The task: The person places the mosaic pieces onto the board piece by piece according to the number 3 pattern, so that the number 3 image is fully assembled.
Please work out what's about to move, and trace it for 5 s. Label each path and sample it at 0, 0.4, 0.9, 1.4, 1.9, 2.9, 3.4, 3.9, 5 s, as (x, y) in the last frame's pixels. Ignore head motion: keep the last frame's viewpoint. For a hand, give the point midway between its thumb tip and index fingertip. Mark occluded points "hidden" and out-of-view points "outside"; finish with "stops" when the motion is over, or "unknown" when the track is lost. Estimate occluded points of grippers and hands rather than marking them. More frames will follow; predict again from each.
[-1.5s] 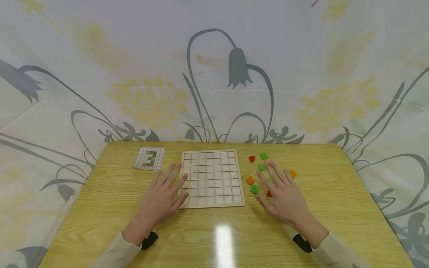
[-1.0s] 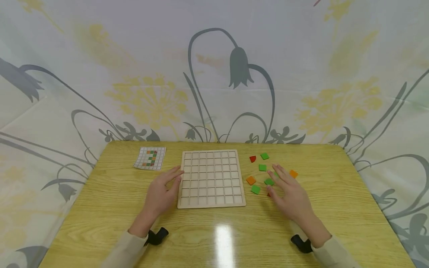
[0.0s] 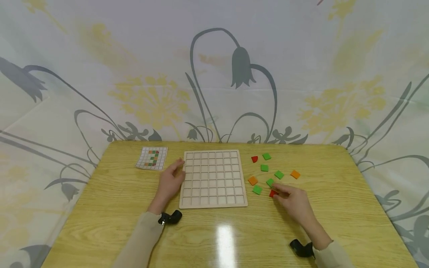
red quarter-circle tile: (273, 194) (273, 194) (274, 194) (270, 189) (246, 175) (222, 158) stops
right hand: (274, 190) (273, 194) (274, 194) (269, 190) (246, 175) (223, 159) (223, 160) (223, 160) (226, 157)

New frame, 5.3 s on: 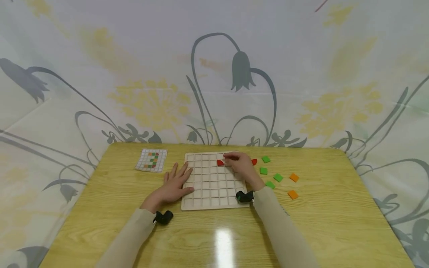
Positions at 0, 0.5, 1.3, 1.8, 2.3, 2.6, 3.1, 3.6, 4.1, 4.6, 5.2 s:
green square tile: (263, 170) (263, 170) (263, 170) (263, 170) (263, 171) (260, 168) (243, 164) (225, 159) (214, 162) stops
right hand: (226, 158) (242, 153) (263, 166) (266, 171) (264, 170) (260, 167) (243, 163) (226, 160) (216, 161) (216, 162) (226, 158)

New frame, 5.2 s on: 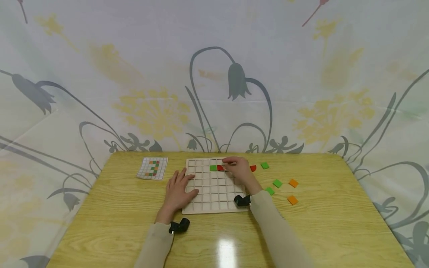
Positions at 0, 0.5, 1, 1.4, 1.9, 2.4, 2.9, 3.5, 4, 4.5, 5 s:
right hand: (225, 164) (253, 164) (287, 170) (291, 177) (293, 180) (294, 181) (293, 182) (293, 181) (293, 182) (294, 181) (296, 179)

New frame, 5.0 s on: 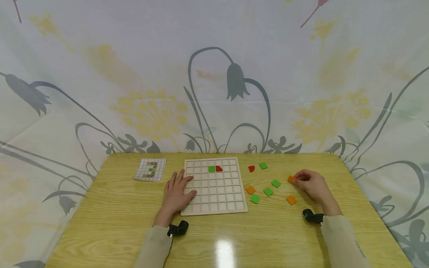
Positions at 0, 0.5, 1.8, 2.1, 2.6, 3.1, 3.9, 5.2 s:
orange square tile: (292, 179) (286, 172) (222, 163) (209, 164) (203, 168) stops
right hand: (294, 178) (289, 171) (225, 162) (211, 162) (206, 166) (211, 163) (256, 159) (264, 165)

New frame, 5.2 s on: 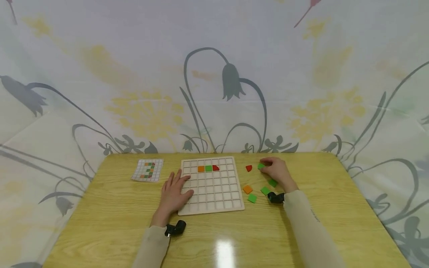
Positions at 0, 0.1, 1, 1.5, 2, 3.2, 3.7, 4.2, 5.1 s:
green square tile: (261, 167) (261, 167) (247, 166) (227, 172) (217, 173) stops
right hand: (262, 164) (261, 164) (247, 165) (227, 172) (217, 174) (236, 167) (246, 172) (248, 182) (246, 190)

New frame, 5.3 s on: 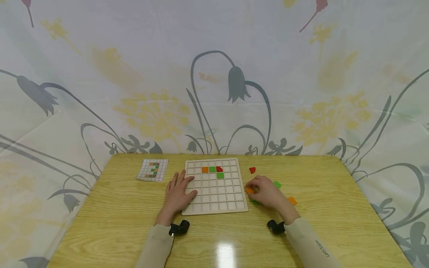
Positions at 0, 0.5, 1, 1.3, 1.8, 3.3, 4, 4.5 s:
orange square tile: (250, 191) (249, 190) (248, 188) (238, 185) (222, 182) stops
right hand: (249, 191) (246, 190) (244, 189) (235, 186) (221, 183) (248, 182) (257, 196) (255, 200)

